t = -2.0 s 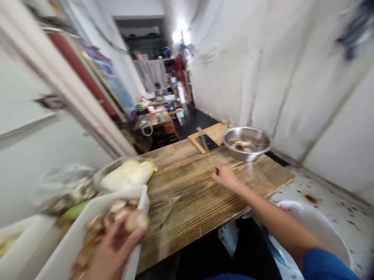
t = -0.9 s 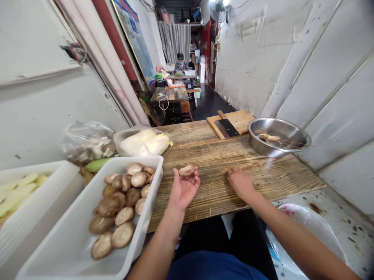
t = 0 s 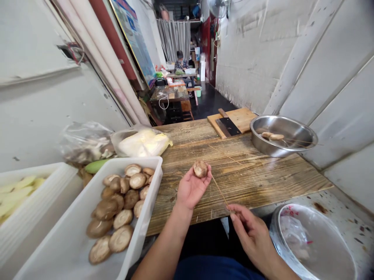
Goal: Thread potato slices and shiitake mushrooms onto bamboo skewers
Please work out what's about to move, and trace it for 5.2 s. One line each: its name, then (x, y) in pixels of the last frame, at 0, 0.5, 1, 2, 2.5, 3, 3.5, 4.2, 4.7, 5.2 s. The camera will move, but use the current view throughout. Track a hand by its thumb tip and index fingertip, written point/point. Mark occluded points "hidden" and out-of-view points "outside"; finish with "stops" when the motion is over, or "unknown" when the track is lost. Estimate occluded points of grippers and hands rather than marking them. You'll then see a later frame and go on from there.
shiitake mushroom: (200, 169) (199, 171) (199, 173) (202, 176) (206, 177) (206, 178) (205, 180) (197, 180) (198, 179) (195, 178)
bamboo skewer: (220, 192) (217, 201) (219, 198) (221, 200) (224, 201) (224, 201) (220, 198) (213, 197) (218, 210) hidden
left hand: (195, 167)/(200, 162) (199, 172)/(203, 164) (196, 173)/(201, 164) (198, 175)/(201, 165) (205, 175)/(207, 168) (208, 176)/(208, 170) (208, 179)/(206, 170) (198, 178)/(198, 168) (194, 179)/(195, 170) (197, 175)/(197, 171)
right hand: (231, 217)/(225, 211) (234, 228)/(222, 209) (236, 228)/(223, 207) (241, 232)/(227, 210) (243, 233)/(228, 210) (241, 228)/(226, 207) (234, 221)/(219, 201) (224, 218)/(222, 223) (241, 171)/(240, 172) (211, 195)/(215, 198)

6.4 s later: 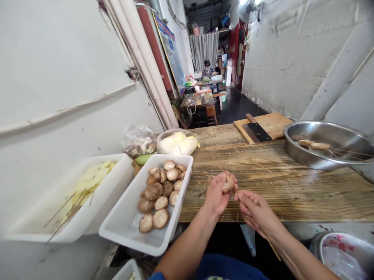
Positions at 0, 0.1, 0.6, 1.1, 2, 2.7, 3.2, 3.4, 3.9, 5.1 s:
shiitake mushroom: (228, 184) (230, 184) (239, 185) (244, 189) (252, 215) (256, 217) (257, 218) (258, 217) (257, 218) (246, 202)
shiitake mushroom: hidden hidden hidden hidden (227, 173) (231, 173) (233, 174) (236, 176) (240, 180) (235, 179)
bamboo skewer: (252, 219) (252, 219) (255, 209) (260, 211) (264, 228) (270, 234) (269, 233) (270, 233) (270, 235) (261, 219)
left hand: (227, 173)/(229, 174) (228, 173)/(230, 174) (209, 182)/(211, 175) (176, 174)/(176, 161) (226, 171)/(232, 167) (234, 171)/(231, 166) (239, 174)/(235, 165) (243, 176)/(239, 166) (246, 180)/(243, 175) (239, 178)/(238, 175)
right hand: (237, 192)/(237, 201) (236, 191)/(236, 199) (247, 197)/(245, 200) (255, 210)/(251, 206) (272, 229)/(266, 245) (275, 233)/(267, 246) (275, 232)/(268, 246) (276, 231)/(269, 247) (272, 230)/(268, 246) (260, 216)/(260, 230)

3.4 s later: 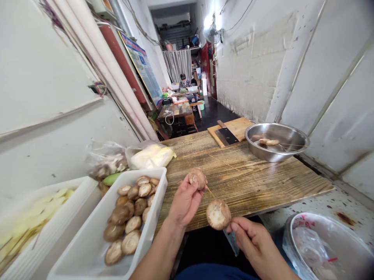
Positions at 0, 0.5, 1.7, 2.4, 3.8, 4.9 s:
shiitake mushroom: (219, 215) (218, 215) (211, 203) (212, 204) (209, 212) (212, 203)
bamboo skewer: (228, 226) (228, 229) (223, 215) (222, 218) (220, 226) (227, 226)
left hand: (201, 179)/(201, 171) (205, 182)/(204, 178) (198, 182)/(200, 179) (213, 190)/(218, 194) (196, 174)/(200, 174) (204, 181)/(210, 180)
right hand: (231, 223)/(229, 240) (228, 223)/(228, 240) (221, 213)/(222, 226) (220, 216)/(219, 229) (220, 225)/(220, 240) (222, 213)/(220, 227)

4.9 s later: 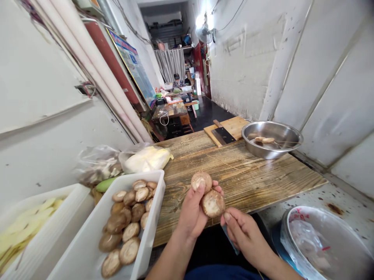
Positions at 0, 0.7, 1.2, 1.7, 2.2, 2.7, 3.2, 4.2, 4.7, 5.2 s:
shiitake mushroom: (213, 204) (203, 189) (198, 187) (196, 185) (191, 180) (194, 177) (188, 188) (196, 183) (197, 183) (199, 184)
shiitake mushroom: (202, 183) (191, 180) (186, 180) (184, 177) (177, 175) (181, 175) (172, 179) (185, 171) stops
bamboo skewer: (230, 226) (218, 199) (216, 198) (213, 198) (207, 188) (209, 179) (209, 189) (209, 211) (210, 213) (211, 215)
bamboo skewer: hidden (230, 165) (228, 159) (219, 173) (213, 207) (207, 207) (223, 202) (217, 209) stops
left hand: (205, 182)/(210, 181) (202, 187)/(199, 182) (199, 188)/(196, 182) (197, 185)/(196, 183) (189, 180)/(189, 179) (189, 176)/(191, 173) (185, 176)/(187, 181) (191, 176)/(194, 175) (193, 176)/(195, 175) (195, 175)/(197, 175)
right hand: (224, 213)/(223, 228) (233, 173)/(234, 170) (230, 167)/(231, 166) (236, 200)/(234, 196) (233, 230)/(233, 240) (234, 244)/(220, 222) (241, 231)/(232, 222) (234, 236)/(224, 220) stops

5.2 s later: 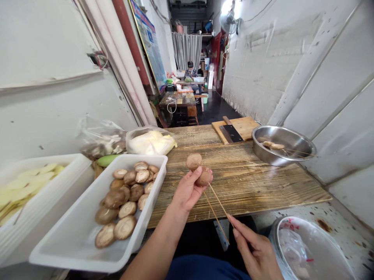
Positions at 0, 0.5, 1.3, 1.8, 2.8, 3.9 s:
shiitake mushroom: (204, 177) (207, 178) (206, 175) (206, 179) (211, 186) (215, 191)
shiitake mushroom: (194, 162) (199, 163) (197, 157) (196, 160) (200, 164) (205, 167)
bamboo skewer: (213, 209) (214, 213) (213, 208) (217, 218) (211, 217) (216, 228)
left hand: (202, 168)/(204, 168) (207, 171)/(210, 172) (209, 169)/(211, 168) (201, 167)/(209, 168) (198, 164)/(206, 171) (203, 166)/(210, 174)
right hand: (234, 233)/(226, 215) (233, 233)/(224, 216) (225, 214)/(214, 206) (225, 213)/(215, 209) (220, 215)/(212, 220) (224, 208)/(211, 211)

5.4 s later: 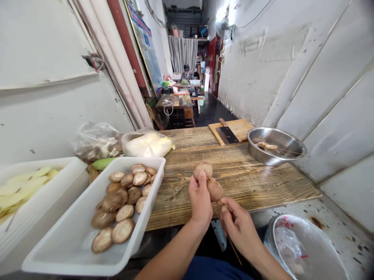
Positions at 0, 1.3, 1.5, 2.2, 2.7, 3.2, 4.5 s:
shiitake mushroom: (214, 190) (210, 192) (210, 192) (205, 189) (210, 194) (212, 197) (220, 212)
shiitake mushroom: (203, 171) (200, 173) (199, 174) (197, 171) (203, 173) (202, 175) (212, 186)
bamboo skewer: (223, 222) (220, 223) (220, 221) (214, 220) (216, 226) (217, 224) (224, 240)
bamboo skewer: (224, 207) (219, 204) (219, 202) (216, 205) (219, 213) (221, 214) (233, 232)
left hand: (202, 172)/(206, 177) (194, 173)/(204, 177) (193, 173)/(202, 175) (193, 169)/(197, 170) (196, 168)/(205, 176) (196, 173)/(204, 177) (206, 178)/(215, 181)
right hand: (222, 207)/(216, 211) (220, 205)/(219, 219) (221, 205)/(222, 219) (220, 213)/(219, 228) (225, 229)/(216, 232) (224, 222)/(217, 232) (231, 230)/(221, 225)

